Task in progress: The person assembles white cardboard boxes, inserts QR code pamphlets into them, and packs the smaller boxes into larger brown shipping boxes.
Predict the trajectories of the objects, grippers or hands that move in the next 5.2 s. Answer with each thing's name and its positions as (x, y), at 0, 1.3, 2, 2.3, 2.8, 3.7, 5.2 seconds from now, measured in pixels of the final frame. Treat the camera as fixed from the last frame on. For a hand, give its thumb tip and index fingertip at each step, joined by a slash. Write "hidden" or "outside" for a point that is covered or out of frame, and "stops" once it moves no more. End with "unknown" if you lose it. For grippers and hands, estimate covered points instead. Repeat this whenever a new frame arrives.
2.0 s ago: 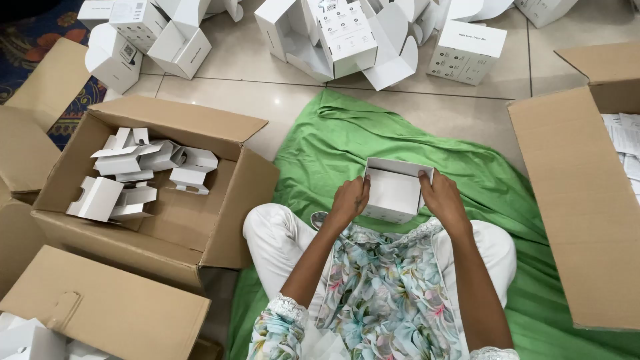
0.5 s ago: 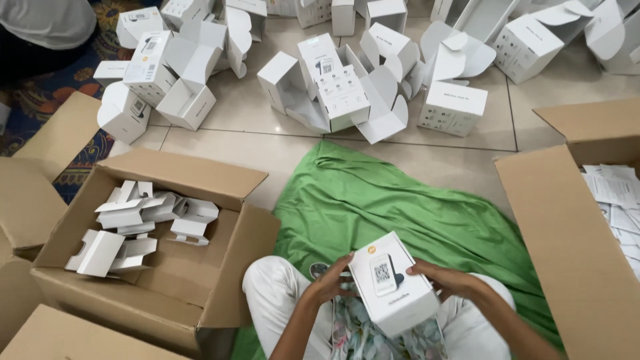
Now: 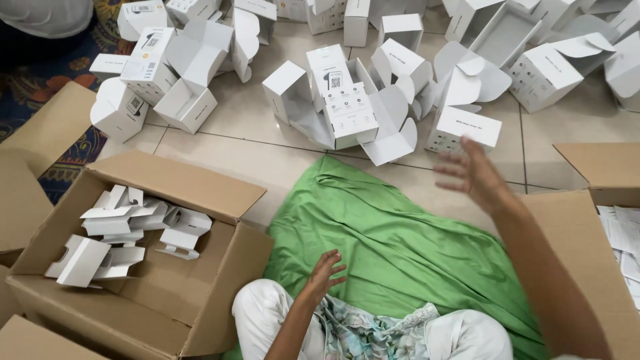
white printed product box: (344, 104) (341, 129) (369, 256) (370, 265) (370, 265) (391, 268) (391, 268)
left hand: (337, 255)/(337, 251) (347, 140)/(311, 137) (337, 266)/(334, 260) (354, 271)/(343, 255) (349, 277)/(339, 254) (469, 311)/(460, 313) (558, 325)/(539, 290)
right hand: (464, 137)/(465, 138) (364, 267)/(387, 228) (391, 283)/(403, 256) (393, 292)/(403, 270) (390, 297)/(394, 281) outside outside

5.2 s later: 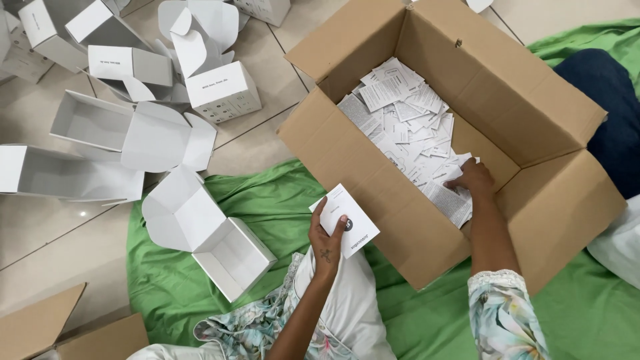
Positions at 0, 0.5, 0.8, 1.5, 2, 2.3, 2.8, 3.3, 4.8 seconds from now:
bunch of QR code pamphlets: (345, 220) (357, 213) (336, 226) (286, 273) (290, 284) (289, 277) (264, 287) (238, 258) (226, 275)
left hand: (345, 217)/(326, 198) (355, 217)/(356, 202) (338, 221)/(338, 219) (286, 263)/(288, 266) (289, 276)/(290, 275) (287, 271)/(289, 274) (250, 279)/(234, 269) (222, 297)/(201, 293) outside
right hand: (445, 187)/(464, 169) (416, 158)/(422, 155) (406, 126)/(406, 124) (406, 113)/(404, 113) (403, 126)/(407, 109) (396, 116)/(411, 104) (266, 288)/(265, 271) (241, 250)/(245, 225) outside

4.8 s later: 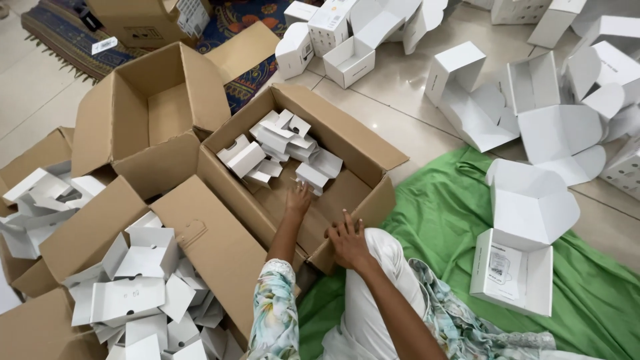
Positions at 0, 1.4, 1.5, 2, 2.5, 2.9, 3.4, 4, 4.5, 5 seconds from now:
white printed product box: (513, 268) (513, 268) (511, 262) (501, 267) (502, 259) stops
small folded white cardboard insert: (317, 172) (511, 257) (506, 259) (497, 265) (501, 253) stops
white cardboard insert with finger holes: (147, 253) (147, 253) (147, 253) (147, 253) (147, 253) (147, 253) (324, 194) (483, 312) (506, 313) (533, 298)
left hand: (306, 200)/(309, 190) (493, 299)/(498, 282) (480, 310)/(485, 300) (460, 298)/(463, 292) (275, 283)/(275, 271) (191, 279)/(159, 267) (282, 198)/(289, 201) (509, 276)/(515, 278) (514, 256)/(512, 244) (484, 307)/(499, 246)
right hand: (337, 251)/(328, 235) (536, 260)/(548, 243) (530, 261)/(536, 242) (528, 256)/(526, 252) (326, 272)/(324, 256) (301, 278)/(293, 240) (395, 226)/(399, 191) (512, 327)/(523, 286) (520, 331)/(533, 271) (552, 325)/(566, 280)

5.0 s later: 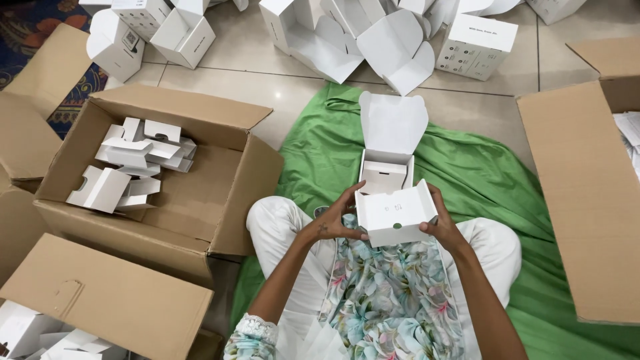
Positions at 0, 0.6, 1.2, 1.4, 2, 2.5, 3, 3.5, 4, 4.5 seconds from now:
white cardboard insert with finger holes: (396, 214) (406, 184) (397, 177) (394, 174) (393, 182) (392, 185) (392, 184) (391, 178) stops
left hand: (366, 240)/(364, 181) (368, 201)/(382, 152) (362, 185)/(368, 151) (360, 184)/(363, 154) (364, 189)/(361, 158) (368, 209)/(386, 162) (365, 188)/(383, 162) (370, 176)/(374, 165) (371, 174)/(373, 164) (369, 180)/(373, 165)
right hand: (420, 227)/(423, 184) (421, 203)/(435, 163) (410, 201)/(420, 162) (406, 194)/(420, 141) (408, 195)/(412, 159) (406, 197)/(410, 164) (402, 198)/(410, 162) (405, 188)/(404, 139) (402, 189)/(404, 142) (398, 193)/(401, 147)

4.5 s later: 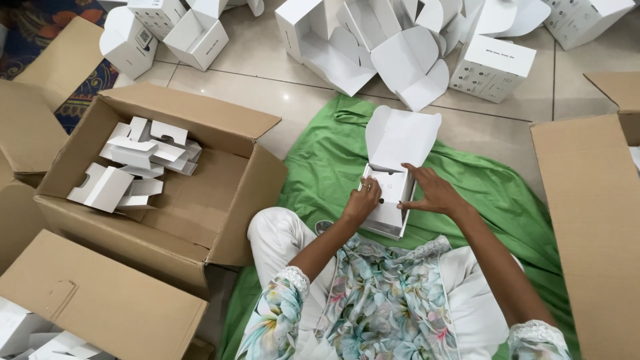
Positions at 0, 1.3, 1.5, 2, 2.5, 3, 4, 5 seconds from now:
white printed product box: (387, 200) (387, 200) (387, 200) (391, 188) (397, 181) (391, 202) (381, 218) (403, 189)
left hand: (369, 194)/(374, 179) (364, 193)/(365, 176) (368, 188)/(368, 182) (379, 140)/(358, 122) (364, 179)/(359, 171) (361, 196)/(360, 190) (364, 216)/(344, 197) (368, 183)/(366, 165)
right hand: (399, 210)/(404, 164) (400, 210)/(412, 180) (395, 207)/(407, 187) (423, 142)/(451, 134) (419, 189)/(430, 182) (408, 204)/(420, 193) (385, 226)/(412, 210) (417, 195)/(434, 168)

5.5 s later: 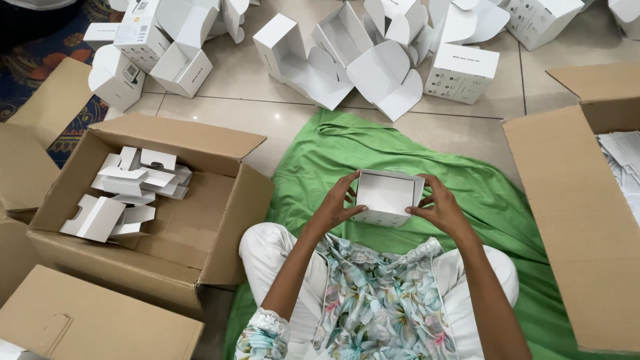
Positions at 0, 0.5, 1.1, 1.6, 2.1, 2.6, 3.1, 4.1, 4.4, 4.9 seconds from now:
white printed product box: (386, 198) (381, 204) (369, 234) (380, 237) outside hidden hidden hidden hidden hidden
white printed product box: (461, 73) (461, 73) (461, 73) (461, 73) (461, 73) (461, 73) (461, 73) (416, 199) (375, 224) (370, 244)
left hand: (363, 210)/(358, 169) (358, 221)/(370, 192) (347, 218)/(351, 222) (359, 228)/(353, 208) (338, 222)/(338, 218) (336, 223)/(339, 221) (368, 215)/(363, 201) (370, 217)/(360, 203) (353, 204)/(346, 203) (357, 193)/(354, 206)
right hand: (406, 211)/(418, 177) (401, 230)/(404, 199) (413, 258)/(399, 254) (423, 251)/(420, 226) outside/(537, 4) (425, 164)/(412, 166) (430, 143)/(438, 134) (396, 217)/(393, 201) (355, 247)/(355, 228) (391, 217)/(394, 187)

